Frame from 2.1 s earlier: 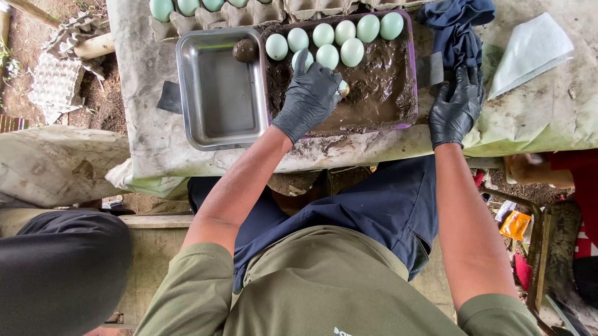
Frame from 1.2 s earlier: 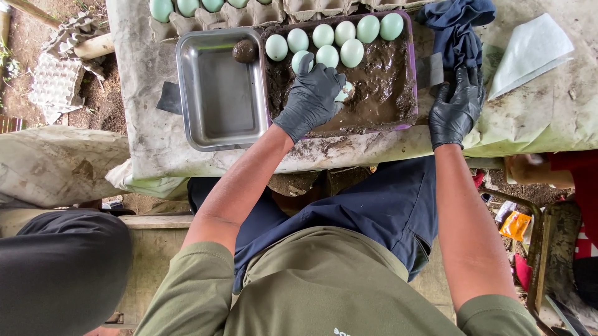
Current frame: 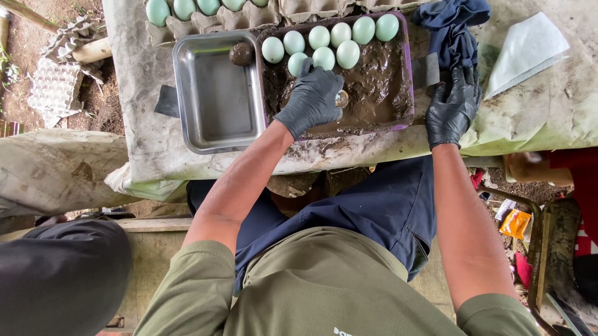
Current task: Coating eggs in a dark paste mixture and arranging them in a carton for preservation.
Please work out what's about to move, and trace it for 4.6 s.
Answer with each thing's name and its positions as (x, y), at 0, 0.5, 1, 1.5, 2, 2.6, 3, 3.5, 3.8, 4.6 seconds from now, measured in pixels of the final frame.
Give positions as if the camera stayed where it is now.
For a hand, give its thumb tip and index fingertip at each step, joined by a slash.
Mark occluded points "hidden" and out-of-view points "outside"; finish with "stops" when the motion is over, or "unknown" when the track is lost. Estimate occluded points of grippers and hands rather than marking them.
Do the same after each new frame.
pale blue-green duck egg: (339, 98) (338, 95) (339, 95) (340, 97) (340, 95) (326, 96) (333, 100) (341, 99) (337, 97) (338, 90)
left hand: (339, 117)/(336, 85) (330, 109)/(329, 89) (334, 101)/(331, 84) (333, 81)/(327, 87) (348, 107)/(341, 88) (325, 104)/(321, 89) (332, 115)/(336, 88) (338, 113)/(337, 91) (329, 82)/(324, 85) (342, 90)/(327, 76)

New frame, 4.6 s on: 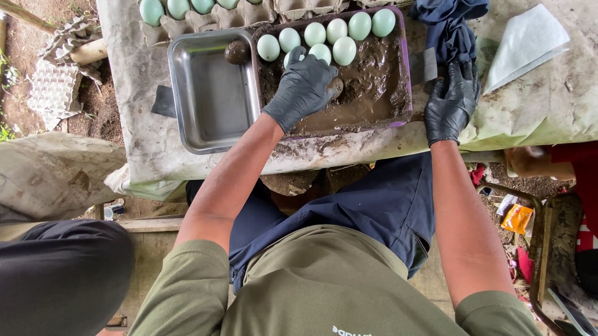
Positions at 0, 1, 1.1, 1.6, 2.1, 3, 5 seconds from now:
left hand: (338, 88)/(323, 74) (333, 107)/(325, 79) (341, 112)/(330, 87) (330, 103)/(328, 83) (323, 89)/(330, 73) (327, 91)/(320, 77) (339, 99)/(330, 74)

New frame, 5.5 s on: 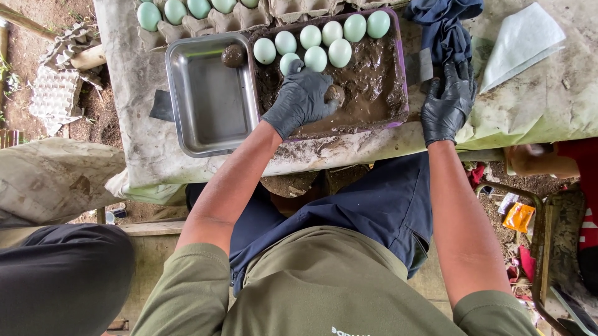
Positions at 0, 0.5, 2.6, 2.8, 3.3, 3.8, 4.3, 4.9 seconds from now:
left hand: (335, 106)/(327, 87) (332, 94)/(323, 81) (332, 101)/(322, 77) (329, 97)/(321, 80) (330, 102)/(328, 80) (336, 107)/(330, 77) (317, 88)/(325, 81) (334, 110)/(327, 82)

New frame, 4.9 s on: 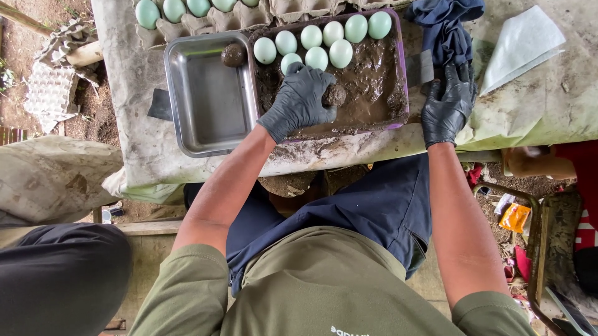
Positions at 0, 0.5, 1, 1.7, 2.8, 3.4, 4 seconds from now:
left hand: (334, 113)/(327, 85) (336, 96)/(333, 73) (329, 103)/(320, 81) (335, 90)/(319, 78) (328, 100)/(321, 92) (335, 113)/(330, 95) (341, 122)/(334, 98)

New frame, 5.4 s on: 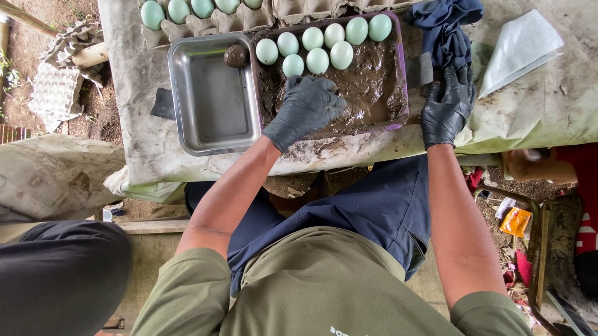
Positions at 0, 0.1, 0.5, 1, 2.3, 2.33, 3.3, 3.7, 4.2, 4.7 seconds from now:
pale blue-green duck egg: (337, 105) (336, 104) (342, 110) (336, 98) (334, 96) (334, 97) (323, 88) (271, 71) (233, 75) (238, 73)
left hand: (340, 113)/(343, 103) (338, 108)/(339, 96) (341, 124)/(335, 100) (332, 112)/(326, 87) (331, 84)/(325, 88) (328, 83)/(323, 88) (328, 98)/(327, 82) (284, 75)/(277, 63) (235, 83)/(230, 65) (237, 84)/(235, 60)

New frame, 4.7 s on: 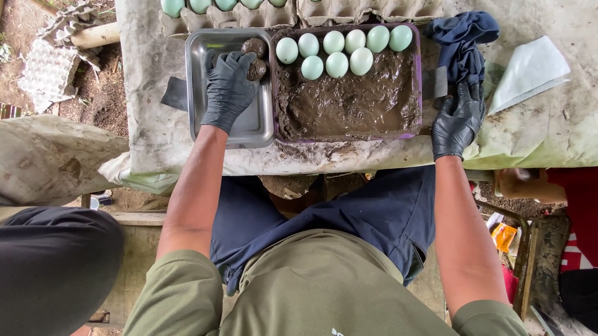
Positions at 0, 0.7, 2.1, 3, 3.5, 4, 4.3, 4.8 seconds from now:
pale blue-green duck egg: (312, 67) (312, 67) (346, 105) (343, 106) (332, 103) (321, 100) (309, 102) (314, 105)
left hand: (254, 81)/(255, 58) (276, 75)/(270, 53) (346, 118)/(345, 97) (346, 114)/(342, 95) (338, 105)/(339, 95) (326, 105)/(318, 93) (318, 118)/(319, 91) (325, 121)/(318, 97)

